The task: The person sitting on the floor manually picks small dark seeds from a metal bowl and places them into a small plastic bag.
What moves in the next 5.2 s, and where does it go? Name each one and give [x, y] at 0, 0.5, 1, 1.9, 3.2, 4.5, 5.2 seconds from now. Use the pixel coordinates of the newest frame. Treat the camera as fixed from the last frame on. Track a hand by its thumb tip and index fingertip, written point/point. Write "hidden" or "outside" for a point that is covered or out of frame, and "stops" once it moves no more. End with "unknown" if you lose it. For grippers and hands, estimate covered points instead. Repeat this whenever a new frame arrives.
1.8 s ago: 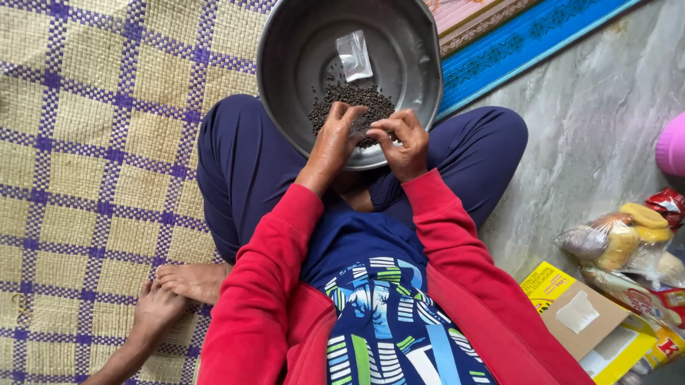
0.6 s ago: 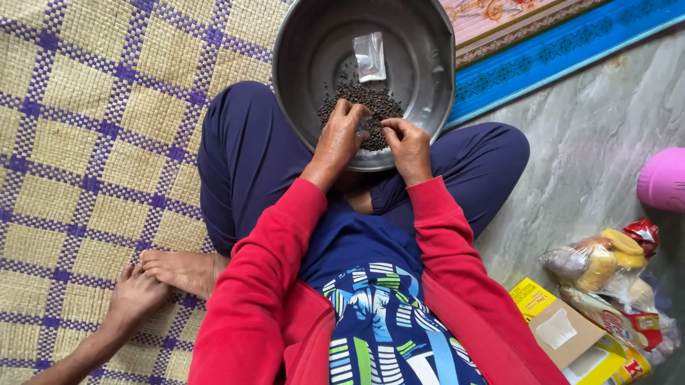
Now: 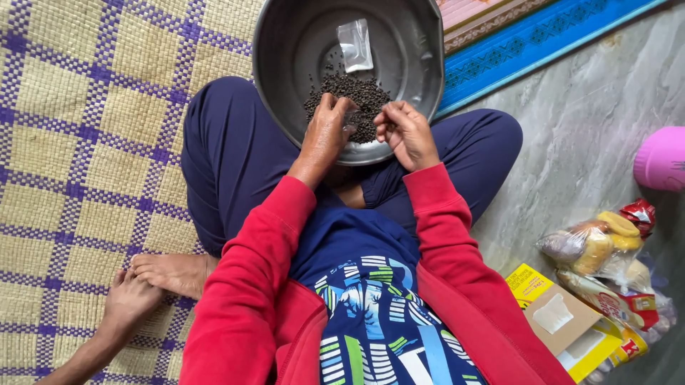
right hand: [391, 106]/[386, 108] [421, 88]/[379, 97] [394, 114]/[378, 97] [396, 118]/[384, 91] [385, 121]/[386, 95] [363, 131]/[362, 124] [394, 105]/[377, 100]

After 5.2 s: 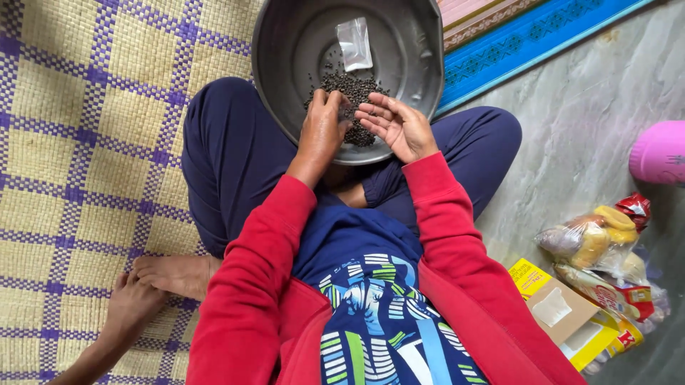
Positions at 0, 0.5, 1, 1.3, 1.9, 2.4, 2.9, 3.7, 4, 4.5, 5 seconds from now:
small clear plastic bag: [347, 111] [348, 113] [349, 116] [352, 116] [349, 116] [349, 116] [352, 116] [355, 120] [369, 116] [367, 118] [362, 114]
left hand: [353, 126]/[343, 106] [352, 129]/[345, 107] [351, 130]/[344, 108] [354, 133]/[347, 110] [352, 132]/[345, 110] [352, 131]/[344, 110] [353, 132]/[346, 110] [365, 139]/[353, 108] [368, 123]/[363, 110] [364, 110]/[363, 108] [344, 102]/[357, 93]
right hand: [392, 102]/[375, 97] [381, 107]/[376, 101] [369, 125]/[370, 120] [372, 127]/[367, 120] [371, 110]/[368, 104] [376, 114]/[377, 114] [361, 114]/[360, 110] [369, 117]/[367, 113] [385, 113]/[380, 110] [375, 109]/[375, 106] [382, 113]/[377, 104]

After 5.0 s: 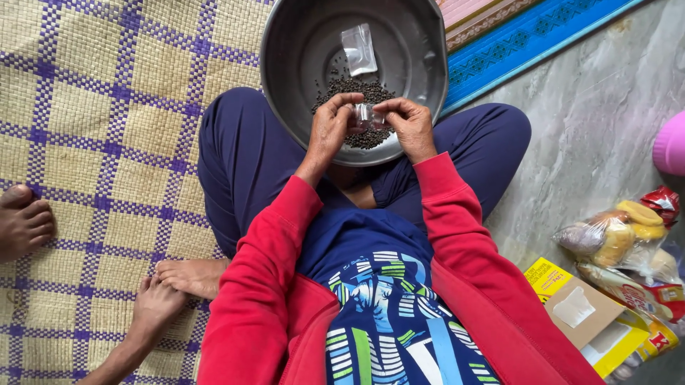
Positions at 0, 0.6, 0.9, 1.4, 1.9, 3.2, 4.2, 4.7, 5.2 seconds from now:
small clear plastic bag: [366, 117] [370, 116] [368, 114] [369, 113] [381, 111] [250, 121] outside outside outside
left hand: [348, 106]/[360, 97] [366, 113]/[362, 100] [365, 114]/[363, 99] [366, 107]/[366, 101] [333, 104]/[334, 100] [255, 109]/[259, 104] [70, 24]/[63, 1] [244, 9]/outside [320, 45]/[322, 34]
right hand: [386, 115]/[380, 107] [382, 103]/[378, 101] [375, 106]/[374, 104] [371, 104]/[370, 104] [387, 99]/[386, 98] [384, 113]/[384, 110] [362, 97]/[361, 96] unknown

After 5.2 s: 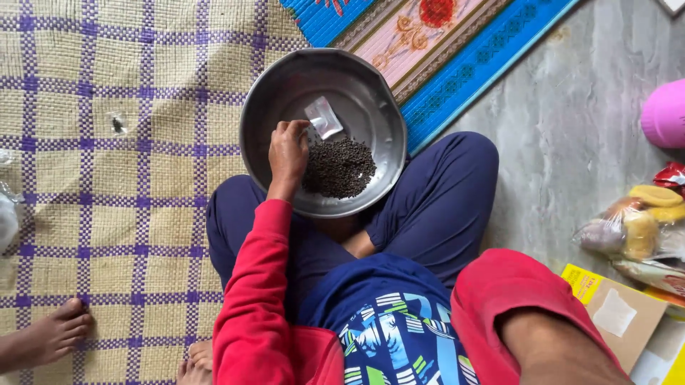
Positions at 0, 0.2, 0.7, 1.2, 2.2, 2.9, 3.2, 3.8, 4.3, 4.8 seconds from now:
small clear plastic bag: hidden hidden [314, 117] [315, 112] [337, 165] [334, 159] [342, 153] [347, 156] [347, 156] [342, 167]
left hand: [307, 135]/[307, 127] [307, 131]/[307, 122] [329, 121]/[306, 111] [316, 112]/[311, 115] [327, 160]/[332, 166] [320, 156]/[328, 167] [333, 156]/[333, 157] [334, 165]/[327, 153] [332, 166]/[324, 151] [345, 179]/[345, 152]
right hand: outside/[645, 133] [599, 169]/[573, 140] unknown

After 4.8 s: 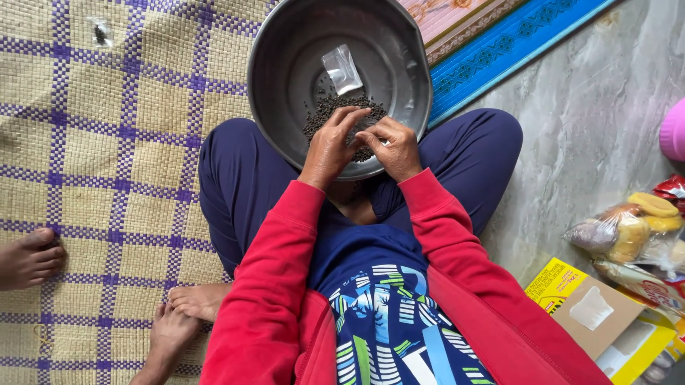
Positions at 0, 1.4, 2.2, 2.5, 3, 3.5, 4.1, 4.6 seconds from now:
small clear plastic bag: [365, 128] [344, 120] stops
left hand: [365, 142]/[371, 111] [348, 140]/[344, 107] [345, 137]/[337, 106] stops
right hand: [359, 133]/[361, 139] [379, 118]/[372, 111] [373, 122]/[361, 117] [390, 108]/[375, 107] [383, 126]/[370, 107] [382, 124]/[371, 104] stops

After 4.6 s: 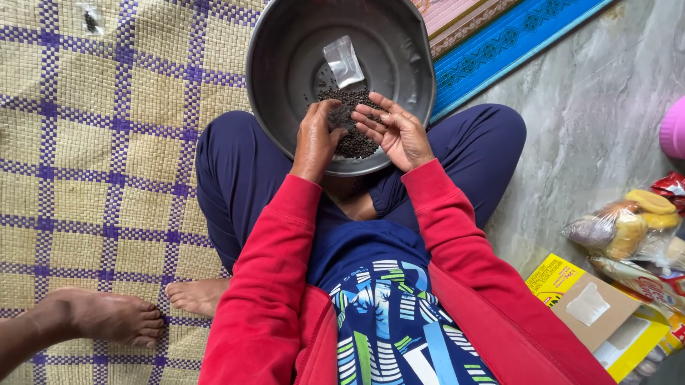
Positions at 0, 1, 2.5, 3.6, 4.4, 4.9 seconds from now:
small clear plastic bag: [339, 117] [339, 117] [339, 118] [350, 126] [354, 131] [356, 131]
left hand: [346, 135]/[339, 103] [345, 136]/[339, 104] [346, 137]/[338, 106] [358, 146]/[353, 113] [359, 150]/[355, 119] [361, 152]/[355, 120]
right hand: [385, 120]/[374, 96] [382, 124]/[374, 96] [383, 126]/[375, 97] [368, 127]/[356, 105] [365, 134]/[348, 119] [366, 139]/[351, 118]

